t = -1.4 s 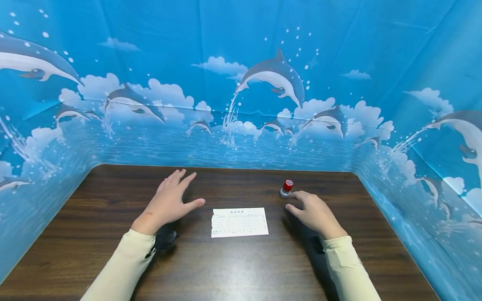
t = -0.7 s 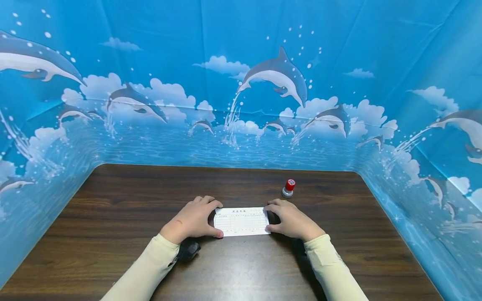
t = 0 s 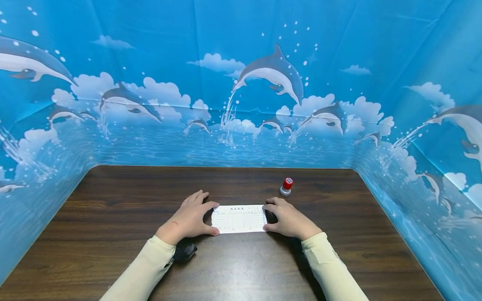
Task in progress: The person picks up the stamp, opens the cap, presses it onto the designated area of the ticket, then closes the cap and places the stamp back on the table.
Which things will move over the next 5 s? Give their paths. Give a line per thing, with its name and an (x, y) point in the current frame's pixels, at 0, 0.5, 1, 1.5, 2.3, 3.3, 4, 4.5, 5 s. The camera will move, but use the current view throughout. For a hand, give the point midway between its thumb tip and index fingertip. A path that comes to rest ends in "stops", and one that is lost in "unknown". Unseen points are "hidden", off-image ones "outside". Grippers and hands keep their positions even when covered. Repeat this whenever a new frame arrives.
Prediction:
red-handled stamp: (288, 185) (288, 185) (288, 185) (287, 185) (289, 184) (282, 185) (272, 190) (261, 194) (252, 200)
translucent round stamp cap: (285, 192) (285, 192) (285, 192) (283, 193) (282, 188) (271, 185) (261, 190) (249, 194) (239, 200)
right hand: (257, 218) (279, 190) (283, 183) (283, 185) (284, 184) (279, 186) (270, 193) (258, 198) (249, 203)

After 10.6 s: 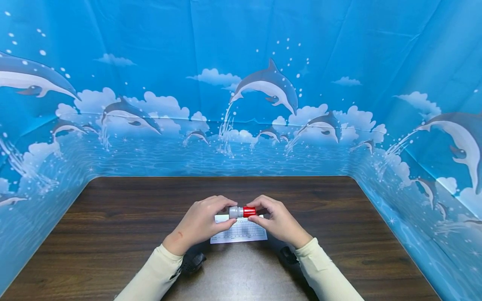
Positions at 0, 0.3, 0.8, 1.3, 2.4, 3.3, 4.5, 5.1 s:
red-handled stamp: (246, 212) (246, 213) (246, 213) (246, 212) (247, 210) (255, 203) (261, 201) (262, 200)
translucent round stamp cap: (233, 212) (233, 214) (233, 214) (232, 213) (232, 212) (221, 201) (194, 195) (180, 198)
left hand: (231, 214) (231, 215) (231, 214) (230, 214) (230, 213) (220, 202) (190, 193) (174, 195)
right hand: (241, 215) (241, 216) (241, 216) (241, 215) (242, 214) (251, 206) (257, 203) (259, 203)

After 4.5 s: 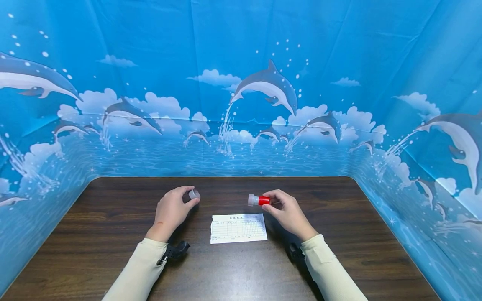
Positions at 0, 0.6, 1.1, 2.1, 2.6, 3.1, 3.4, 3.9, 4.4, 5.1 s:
white paper ticket: (239, 228) (239, 228) (239, 228) (239, 228) (239, 228) (238, 227) (238, 224) (236, 217) stops
translucent round stamp cap: (194, 195) (181, 198) stops
left hand: (190, 193) (175, 195) (170, 199) (197, 193) (216, 224) (215, 228) (215, 225) (213, 219) stops

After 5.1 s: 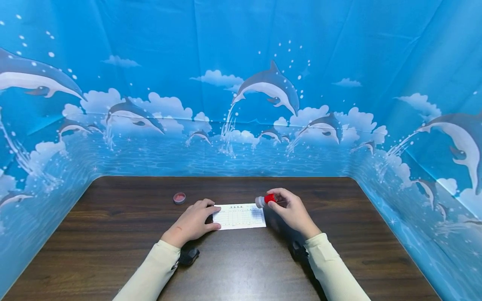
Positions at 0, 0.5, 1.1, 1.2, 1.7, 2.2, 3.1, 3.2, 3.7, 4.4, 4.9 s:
red-handled stamp: (267, 200) (268, 198) (269, 197) (270, 196) (268, 198) (268, 198) (260, 203) (258, 204) (255, 209) stops
right hand: (262, 198) (262, 197) (262, 195) (263, 195) (262, 198) (261, 198) (253, 204) (251, 205) (247, 210) stops

